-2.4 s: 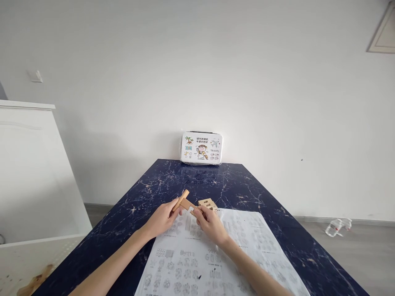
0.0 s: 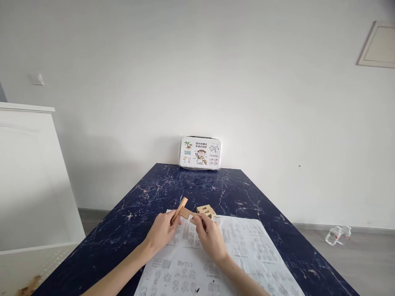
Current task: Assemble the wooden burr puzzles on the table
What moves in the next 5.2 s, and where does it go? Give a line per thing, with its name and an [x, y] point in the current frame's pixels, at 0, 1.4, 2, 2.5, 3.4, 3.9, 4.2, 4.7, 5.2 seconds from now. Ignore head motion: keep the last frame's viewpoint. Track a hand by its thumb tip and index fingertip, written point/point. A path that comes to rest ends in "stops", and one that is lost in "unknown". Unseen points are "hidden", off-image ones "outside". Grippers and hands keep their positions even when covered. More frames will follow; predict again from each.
brown slotted wooden slat: [180, 210] hidden [184, 209] [191, 215] [193, 214] [194, 214] [194, 215] [193, 221] [191, 224]
brown slotted wooden slat: [188, 215] [190, 217] [190, 215] [187, 213] [189, 213] [190, 214] [190, 214] [192, 223] [192, 229]
right hand: [195, 215]/[194, 226] [195, 218]/[195, 229] [195, 218]/[193, 227] [193, 219]/[192, 227] [194, 218]/[196, 228] [194, 218]/[197, 229] [193, 219]/[196, 226] [199, 223]/[197, 217] [200, 227]/[190, 215]

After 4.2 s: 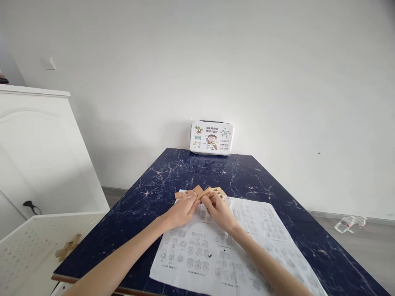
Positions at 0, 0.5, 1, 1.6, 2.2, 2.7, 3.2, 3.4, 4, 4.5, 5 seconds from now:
brown slotted wooden slat: [204, 193] [203, 199] stops
brown slotted wooden slat: [200, 192] [202, 200] [202, 205] [204, 209] [201, 207] stops
right hand: [204, 197]/[206, 203] [209, 201]/[206, 195] [210, 204]/[200, 193] [211, 205]/[199, 195] [208, 202]/[201, 196] [209, 202]/[203, 197] stops

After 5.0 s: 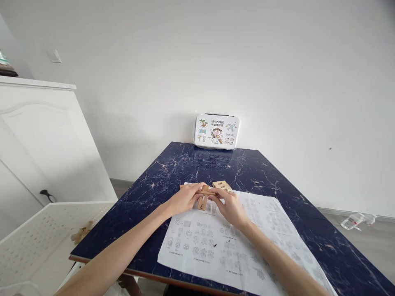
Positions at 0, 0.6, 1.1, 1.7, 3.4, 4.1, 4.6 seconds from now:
brown slotted wooden slat: [207, 192] [207, 192] [211, 183] [211, 183] [204, 186] [204, 190] [205, 191]
brown slotted wooden slat: [203, 199] [202, 199] [211, 189] [211, 189] [205, 192] [202, 195] [202, 196]
brown slotted wooden slat: [185, 187] [185, 187] [185, 187] [193, 184] hidden hidden hidden
left hand: [201, 195]/[209, 190] [201, 195]/[209, 186] [197, 193]/[197, 174] [193, 185]/[191, 188] unknown
right hand: [212, 196]/[207, 192] [211, 196]/[206, 192] [219, 185]/[217, 184] [218, 186]/[217, 184] [213, 190]/[211, 187] [210, 194]/[207, 190] [210, 195]/[207, 190]

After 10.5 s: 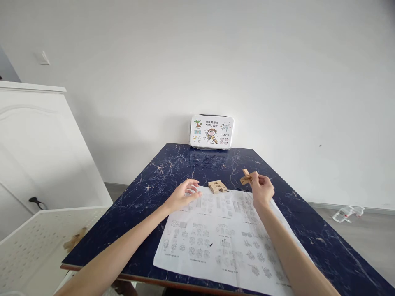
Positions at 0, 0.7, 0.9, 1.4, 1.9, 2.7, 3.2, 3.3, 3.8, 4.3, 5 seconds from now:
brown slotted wooden slat: [249, 178] [256, 185] [259, 187] stops
brown slotted wooden slat: [248, 177] [258, 187] stops
brown slotted wooden slat: [248, 179] [256, 185] [259, 188] stops
pale notched wooden block: [215, 183] [215, 183] [215, 183] [215, 183] [212, 184] [205, 197] [199, 204] [200, 201] [196, 188] [186, 186] [195, 186]
pale notched wooden block: [217, 187] [217, 187] [217, 187] [217, 187] [215, 188] [209, 199] [204, 204] stops
pale notched wooden block: [220, 190] [220, 190] [220, 190] [220, 190] [217, 192] [212, 202] [211, 205] [211, 203] [217, 190] [222, 188] [219, 185]
left hand: [202, 193]/[200, 185] [201, 194]/[200, 191] [201, 195]/[201, 192] [201, 196]/[201, 193] [202, 196]/[202, 194] [203, 197]/[201, 192] [203, 199]/[203, 187] [205, 207]/[205, 189] [195, 185]/[198, 181] [182, 171]/[192, 189] [200, 189]/[197, 191]
right hand: [254, 172]/[254, 178] [252, 175]/[252, 172] [231, 180]/[228, 179] [216, 190]/[218, 179] [210, 196]/[212, 180] [203, 206]/[201, 191] [206, 214]/[201, 191] [208, 212]/[204, 190] [218, 185]/[216, 190] [224, 178]/[222, 193] [223, 179]/[224, 190]

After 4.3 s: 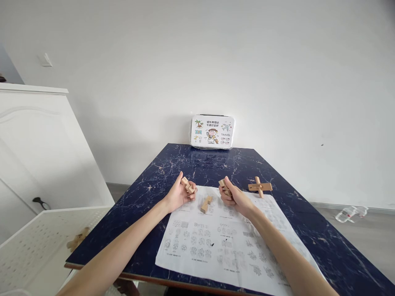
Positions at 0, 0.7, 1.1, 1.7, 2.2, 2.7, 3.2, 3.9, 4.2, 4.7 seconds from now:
pale notched wooden block: [188, 186] [196, 186] [195, 191] [194, 195] [199, 191] [201, 191] [202, 191] [196, 177] [196, 178] [199, 179]
pale notched wooden block: [206, 204] [206, 204] [206, 204] [206, 204] [206, 204] [206, 204] [206, 204] [206, 204] [211, 204] [215, 193]
pale notched wooden block: [224, 187] [220, 184] [217, 185] [209, 192] [204, 192] [204, 194] [204, 195] [198, 176] stops
left hand: [184, 171]/[193, 189] [202, 189]/[199, 191] [204, 191]/[199, 195] [201, 185]/[202, 189] [206, 199]/[206, 185] [209, 203]/[209, 185] [209, 206]/[211, 186] [202, 182]/[201, 175] [203, 184]/[201, 177] [204, 187]/[200, 173]
right hand: [226, 178]/[223, 193] [225, 179]/[226, 190] [224, 182]/[220, 187] [215, 188]/[209, 189] [210, 194]/[210, 193] [209, 192]/[213, 197] [211, 190]/[214, 198] [205, 201]/[208, 190] [204, 211]/[208, 195] [207, 200]/[213, 187]

